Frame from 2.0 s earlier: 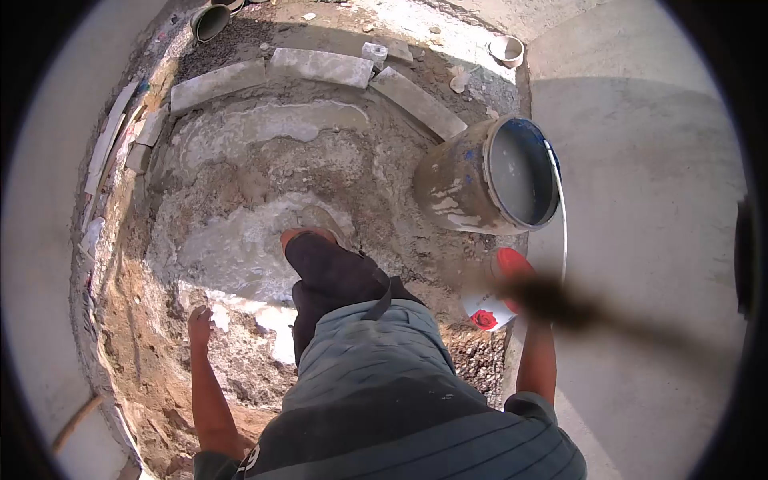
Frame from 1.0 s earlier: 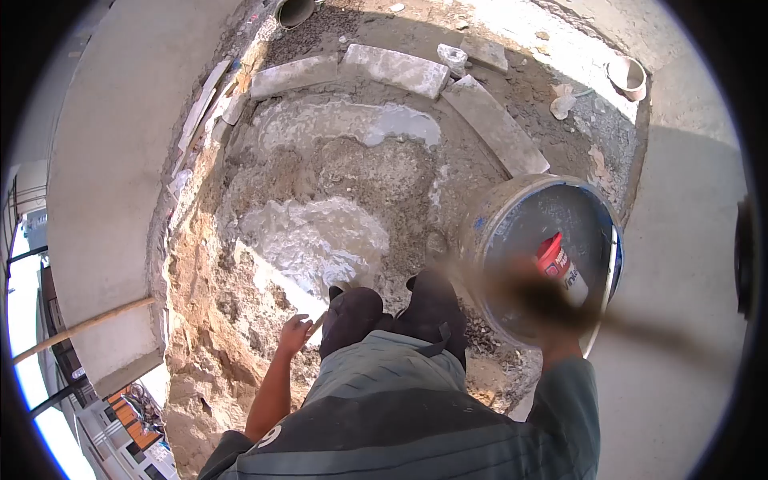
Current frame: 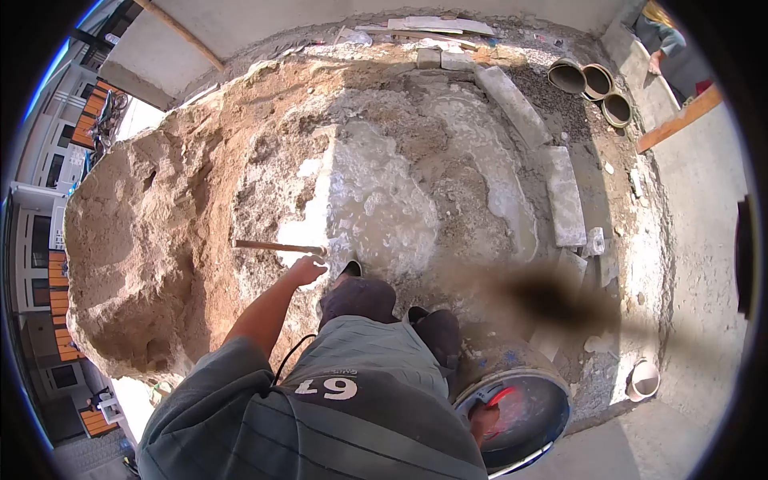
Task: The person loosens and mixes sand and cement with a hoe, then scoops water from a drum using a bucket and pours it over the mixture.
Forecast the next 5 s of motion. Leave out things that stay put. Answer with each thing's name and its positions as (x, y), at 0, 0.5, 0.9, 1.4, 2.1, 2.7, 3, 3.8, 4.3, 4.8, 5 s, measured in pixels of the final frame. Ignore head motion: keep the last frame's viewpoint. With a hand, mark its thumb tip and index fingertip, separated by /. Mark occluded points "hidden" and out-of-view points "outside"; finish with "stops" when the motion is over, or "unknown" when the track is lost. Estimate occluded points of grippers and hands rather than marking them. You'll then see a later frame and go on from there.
white plastic bucket with red rim: (504, 410) (525, 429) (520, 295) (314, 138) (255, 107) (234, 98) (213, 96) (176, 98) (157, 113) (153, 113) (160, 100)
left hand: (324, 270)/(321, 264) (306, 273)/(305, 274) (287, 261)/(286, 263) (257, 278)/(260, 281) (263, 283)/(267, 286) stops
right hand: (477, 400)/(488, 404) (515, 435)/(532, 441) (493, 335)/(520, 329) (322, 146)/(324, 132) (257, 92)/(259, 88) (224, 76)/(230, 75) (200, 80)/(207, 78) (158, 93)/(165, 86) (140, 115)/(146, 108) (136, 117)/(141, 109) (143, 107)/(148, 100)

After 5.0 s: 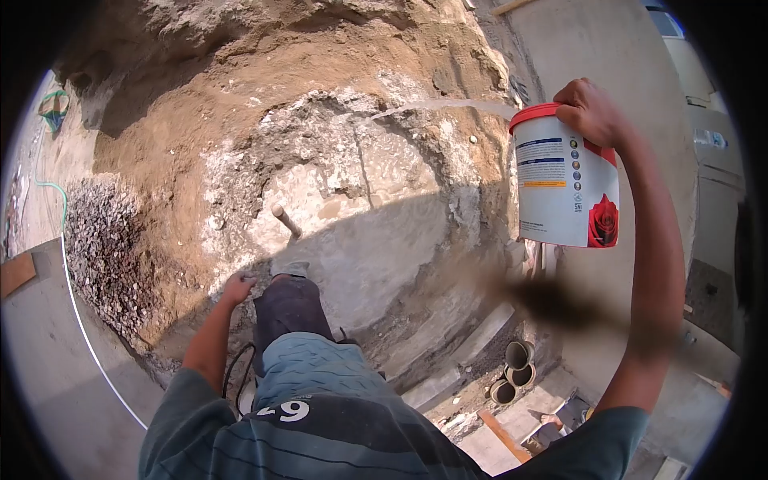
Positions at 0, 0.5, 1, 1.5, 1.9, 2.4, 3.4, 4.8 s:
white plastic bucket with red rim: (565, 178) (564, 297) outside (283, 479) (281, 453) (277, 456) outside (495, 272)
left hand: (255, 280)/(252, 279) (266, 271)/(263, 267) (287, 272)/(283, 267) (364, 361)/(366, 348) (324, 399)/(326, 385) (327, 384)/(327, 370) (340, 266)/(338, 257) (331, 373)/(329, 372)
right hand: (567, 114)/(574, 115) (553, 260)/(565, 257) (380, 479)/outside (280, 471)/(287, 471) (279, 447)/(282, 442) (287, 434)/(287, 434) outside (498, 292)/(499, 282)

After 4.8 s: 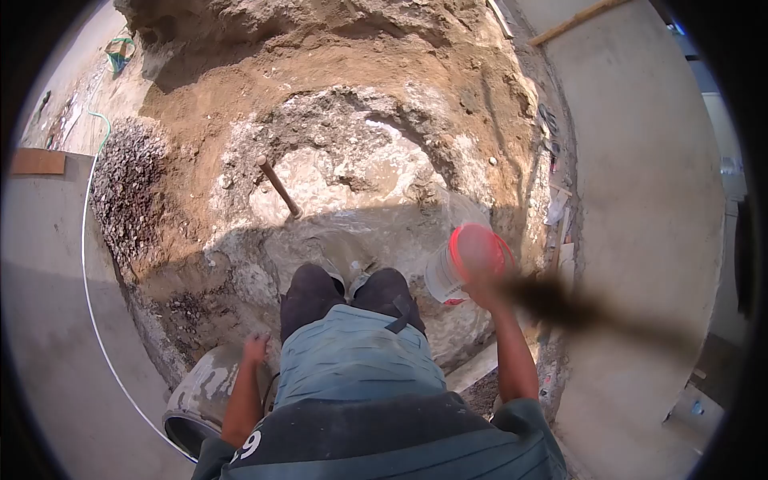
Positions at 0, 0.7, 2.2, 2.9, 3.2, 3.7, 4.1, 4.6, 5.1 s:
white plastic bucket with red rim: (466, 265) (462, 266) (442, 127) (375, 86) (333, 80) (275, 89) (262, 77) (369, 133) (289, 193)
left hand: (267, 334)/(267, 335) (240, 301)/(240, 299) (317, 341)/(316, 340) (326, 340)/(326, 338) (332, 341)/(332, 340) (338, 342)/(337, 340) (348, 341)/(348, 339) (333, 349)/(332, 348) (324, 364)/(323, 363)
right hand: (466, 289)/(469, 279) (474, 280)/(476, 266) (441, 110)/(437, 109) (356, 71)/(358, 71) (311, 73)/(313, 73) (250, 95)/(253, 93) (243, 93)/(245, 88) (368, 113)/(361, 106) (287, 153)/(276, 148)

